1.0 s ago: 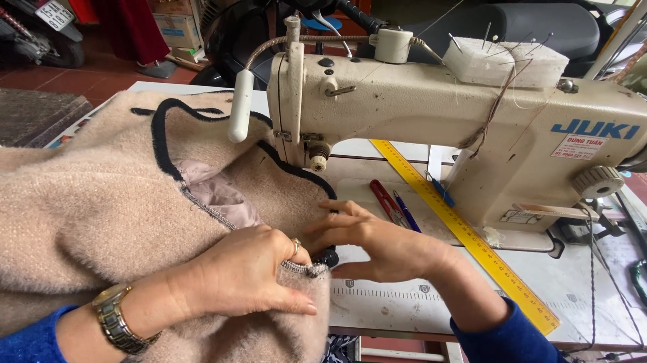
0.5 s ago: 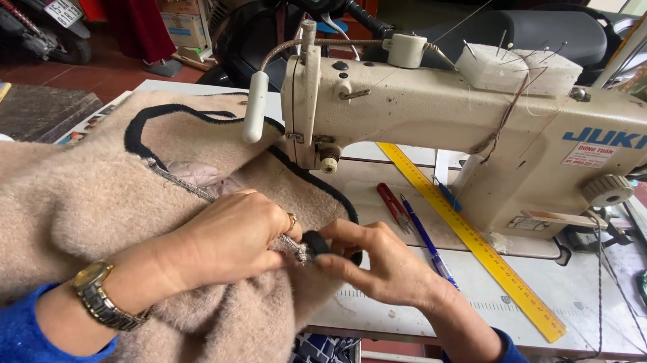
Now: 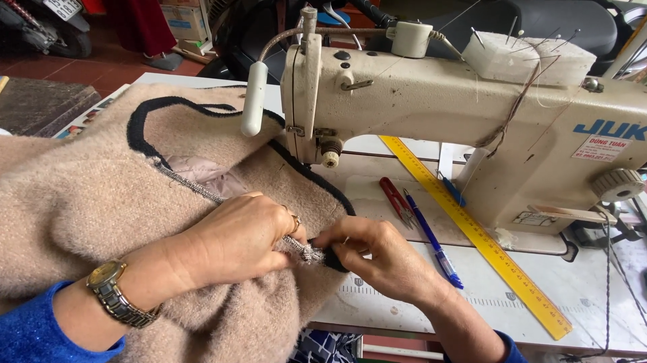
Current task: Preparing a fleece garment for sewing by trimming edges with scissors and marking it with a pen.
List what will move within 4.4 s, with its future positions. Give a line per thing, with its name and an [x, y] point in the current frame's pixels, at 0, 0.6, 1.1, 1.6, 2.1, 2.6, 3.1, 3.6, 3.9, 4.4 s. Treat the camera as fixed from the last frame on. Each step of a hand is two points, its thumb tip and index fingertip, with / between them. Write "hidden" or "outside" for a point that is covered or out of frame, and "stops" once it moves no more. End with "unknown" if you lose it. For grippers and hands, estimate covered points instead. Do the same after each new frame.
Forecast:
beige fleece garment with black trim: [167, 217] [168, 216] [169, 215] [169, 220] [169, 230] [170, 244] [159, 248] [164, 220] [147, 214] [125, 218]
left hand: [290, 264]/[315, 239] [305, 273]/[306, 253] [305, 277]/[295, 273] [231, 267]/[271, 240] [248, 270]/[264, 222] [216, 271]/[240, 222] [177, 212]/[227, 212] [268, 286]/[265, 256] [222, 218]/[234, 244] [201, 278]/[194, 289]
right hand: [342, 249]/[314, 250] [329, 274]/[319, 259] [320, 283]/[319, 273] [329, 294]/[336, 293] [335, 303]/[348, 293] [344, 307]/[357, 295] [340, 307]/[354, 298] [345, 308]/[358, 296] [343, 306]/[360, 295] [337, 310]/[358, 296]

